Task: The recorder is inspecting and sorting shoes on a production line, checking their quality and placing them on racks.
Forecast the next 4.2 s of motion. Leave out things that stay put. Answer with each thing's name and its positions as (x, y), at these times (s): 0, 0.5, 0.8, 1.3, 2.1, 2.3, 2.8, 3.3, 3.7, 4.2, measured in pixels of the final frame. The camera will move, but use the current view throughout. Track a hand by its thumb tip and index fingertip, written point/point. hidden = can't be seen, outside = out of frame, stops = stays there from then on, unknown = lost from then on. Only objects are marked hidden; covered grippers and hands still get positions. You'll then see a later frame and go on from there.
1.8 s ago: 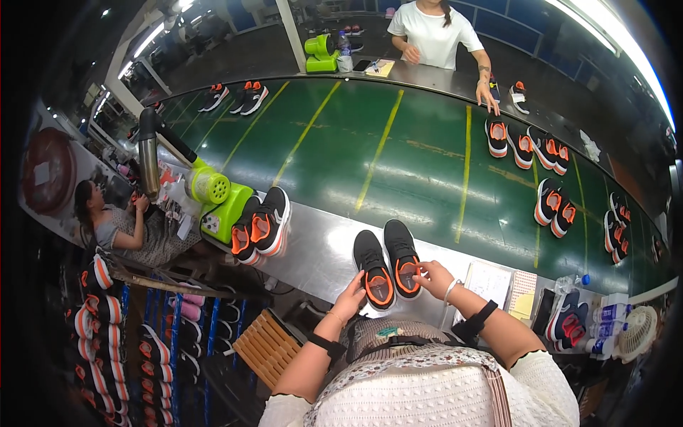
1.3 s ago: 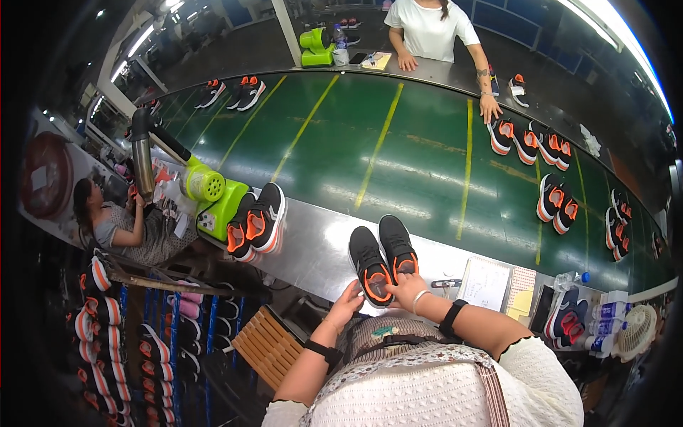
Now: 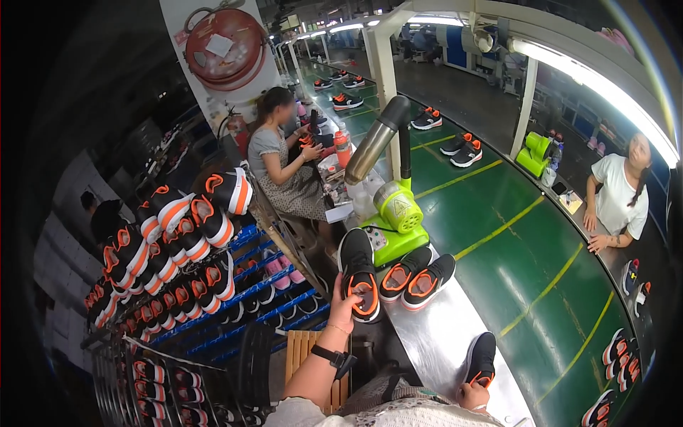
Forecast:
black and orange sneaker: (359, 274) (340, 237) (340, 231) (341, 220) (370, 287) (414, 318) (445, 348) (566, 367) (581, 372) (581, 372)
black and orange sneaker: (479, 363) (484, 373) (485, 376) (485, 378) (484, 374) (484, 369) (473, 349) (574, 381) (592, 388) (592, 388)
black and orange sneaker: (404, 273) (404, 273) (404, 273) (404, 273) (404, 273) (404, 273) (404, 273) (408, 269) (459, 324) (463, 347)
black and orange sneaker: (429, 281) (429, 281) (429, 281) (429, 281) (429, 281) (429, 281) (429, 281) (432, 282) (480, 338) (489, 360)
left hand: (358, 300)/(344, 274) (342, 249)/(326, 231) (339, 243)/(324, 226) (338, 225)/(332, 213) (356, 288)/(362, 278) (393, 321)/(400, 309) (429, 345)/(430, 335) (409, 308)/(411, 290) (454, 367)/(450, 359) (447, 364)/(450, 341)
right hand: (460, 391)/(462, 390) (458, 397)/(463, 392) (459, 400)/(463, 394) (459, 401)/(461, 396) (462, 395)/(467, 389) (464, 385)/(469, 377) (444, 383)/(456, 370) (563, 390)/(578, 379) (483, 389)/(500, 378) (483, 379)/(501, 366)

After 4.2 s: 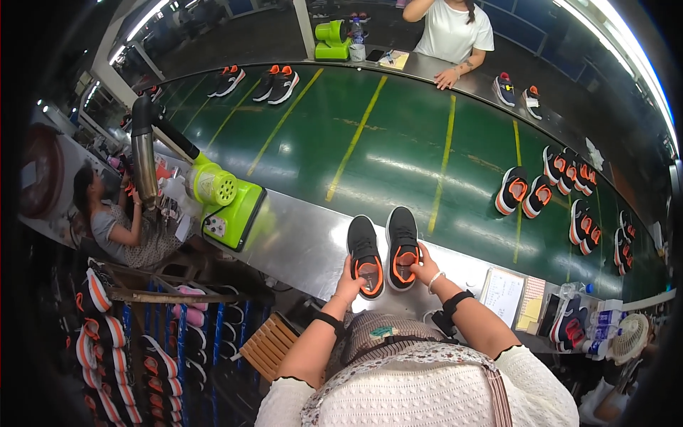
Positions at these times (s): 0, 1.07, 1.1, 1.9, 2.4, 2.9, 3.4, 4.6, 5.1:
black and orange sneaker: (365, 255) (410, 262) (411, 261) (428, 267) (414, 272) (418, 279) (414, 284) (416, 273) (401, 269)
black and orange sneaker: (402, 248) (470, 261) (471, 260) (490, 272) (488, 279) (485, 283) (480, 287) (479, 274) (485, 270)
left hand: (364, 279)/(351, 257) (395, 288)/(401, 266) (397, 289)/(402, 265) (391, 274)/(413, 260) (378, 275)/(408, 267) (383, 281)/(406, 267) (376, 289)/(393, 267) (387, 278)/(383, 253) (372, 258)/(401, 255)
right hand: (412, 268)/(420, 243) (462, 279)/(451, 267) (463, 280)/(452, 267) (496, 276)/(459, 266) (495, 274)/(456, 268) (494, 276)/(457, 268) (489, 282)/(464, 265) (490, 273)/(487, 249) (496, 249)/(469, 250)

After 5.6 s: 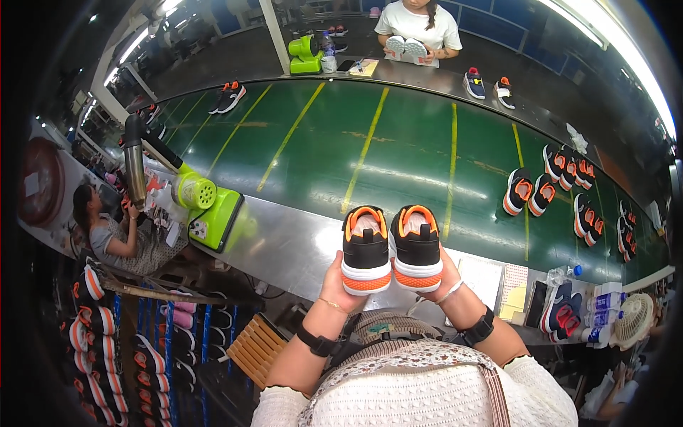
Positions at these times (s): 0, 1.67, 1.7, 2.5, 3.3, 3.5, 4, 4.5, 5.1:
black and orange sneaker: (365, 249) (324, 229) (324, 229) (323, 230) (328, 237) (353, 257) (353, 255) (360, 268) (357, 270)
black and orange sneaker: (416, 248) (449, 227) (449, 227) (449, 226) (428, 238) (408, 257) (399, 261) (392, 265) (393, 268)
left hand: (342, 250)/(370, 241) (323, 249)/(327, 241) (323, 249)/(328, 241) (324, 251)/(327, 241) (313, 252)/(331, 244) (327, 258)/(353, 254) (328, 262)/(354, 265) (342, 289)/(344, 273) (330, 319)/(331, 319)
right hand: (433, 237)/(409, 234) (457, 235)/(442, 232) (457, 235)/(441, 232) (453, 238)/(442, 232) (444, 241)/(423, 239) (433, 254)/(403, 252) unknown

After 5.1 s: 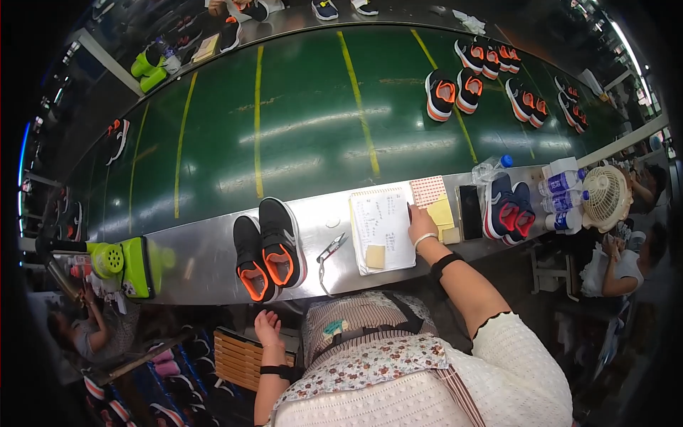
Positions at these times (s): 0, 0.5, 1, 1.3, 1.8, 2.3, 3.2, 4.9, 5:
black and orange sneaker: (252, 259) (252, 259) (252, 259) (252, 259) (252, 259) (252, 257) (292, 412) (544, 421) (545, 419)
black and orange sneaker: (282, 242) (282, 242) (282, 242) (282, 242) (282, 242) (282, 242) (290, 393) outside outside
red pen: (410, 212) (422, 238) (420, 248) (418, 250) (415, 249) (416, 226) hidden hidden hidden
left hand: (261, 312)/(265, 310) (275, 313)/(279, 311) (278, 313)/(284, 311) unknown
right hand: (415, 222)/(413, 209) (412, 238)/(414, 238) (396, 244)/(396, 245) (394, 247)/(396, 248) (394, 248)/(397, 248) (424, 216)/(417, 210) (346, 285)/(332, 286) (384, 405)/(382, 402) (385, 404)/(383, 401)

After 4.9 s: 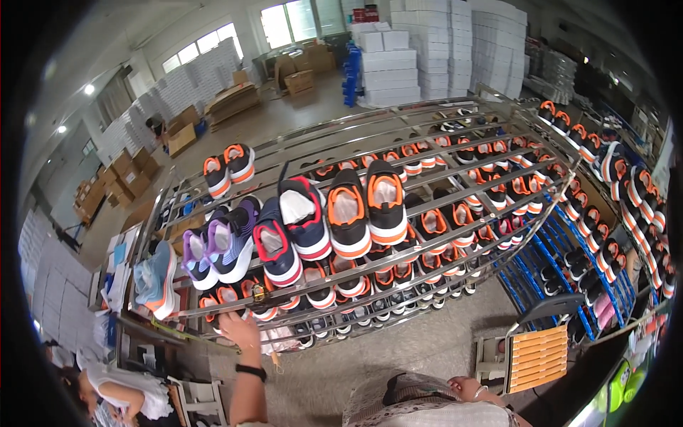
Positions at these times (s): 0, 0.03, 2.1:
left hand: (247, 321)/(226, 307) (258, 324)/(239, 312) unknown
right hand: (451, 387)/(449, 384) (450, 388)/(449, 385) outside

